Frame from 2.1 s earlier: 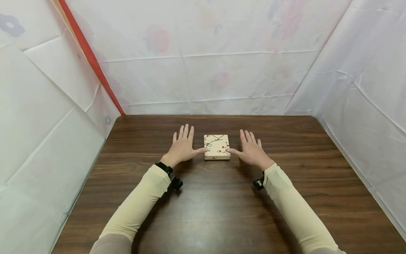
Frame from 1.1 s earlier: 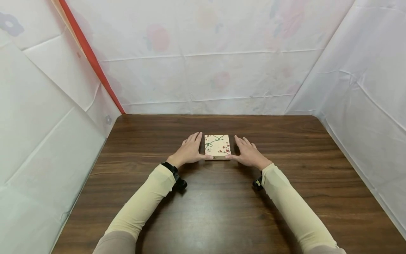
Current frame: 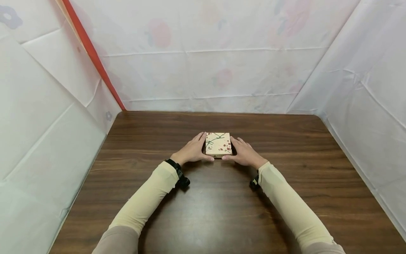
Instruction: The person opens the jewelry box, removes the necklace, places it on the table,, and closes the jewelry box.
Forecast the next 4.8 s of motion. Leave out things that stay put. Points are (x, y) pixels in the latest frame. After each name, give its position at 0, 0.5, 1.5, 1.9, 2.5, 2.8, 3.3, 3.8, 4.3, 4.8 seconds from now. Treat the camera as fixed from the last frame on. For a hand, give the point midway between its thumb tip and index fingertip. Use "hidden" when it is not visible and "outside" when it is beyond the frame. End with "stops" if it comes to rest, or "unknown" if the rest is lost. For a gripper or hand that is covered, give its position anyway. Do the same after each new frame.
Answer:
floral jewelry box lid: (218, 143) (218, 144) (218, 144) (219, 144) (220, 147) (221, 151) (221, 153) (221, 153) (222, 151) (222, 149)
left hand: (205, 145) (207, 144) (209, 144) (209, 144) (210, 148) (211, 152) (208, 153) (206, 153) (207, 154) (208, 151)

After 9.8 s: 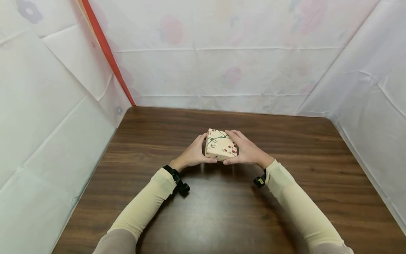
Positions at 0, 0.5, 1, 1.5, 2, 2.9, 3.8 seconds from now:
floral jewelry box lid: (221, 144) (221, 143) (221, 144) (226, 139) (229, 136) (236, 136) (252, 140)
cream jewelry box base: (220, 159) (219, 159) (220, 160) (216, 153) (217, 150) stops
right hand: (219, 146) (219, 145) (219, 146) (224, 141) (227, 140) (233, 140) (250, 143)

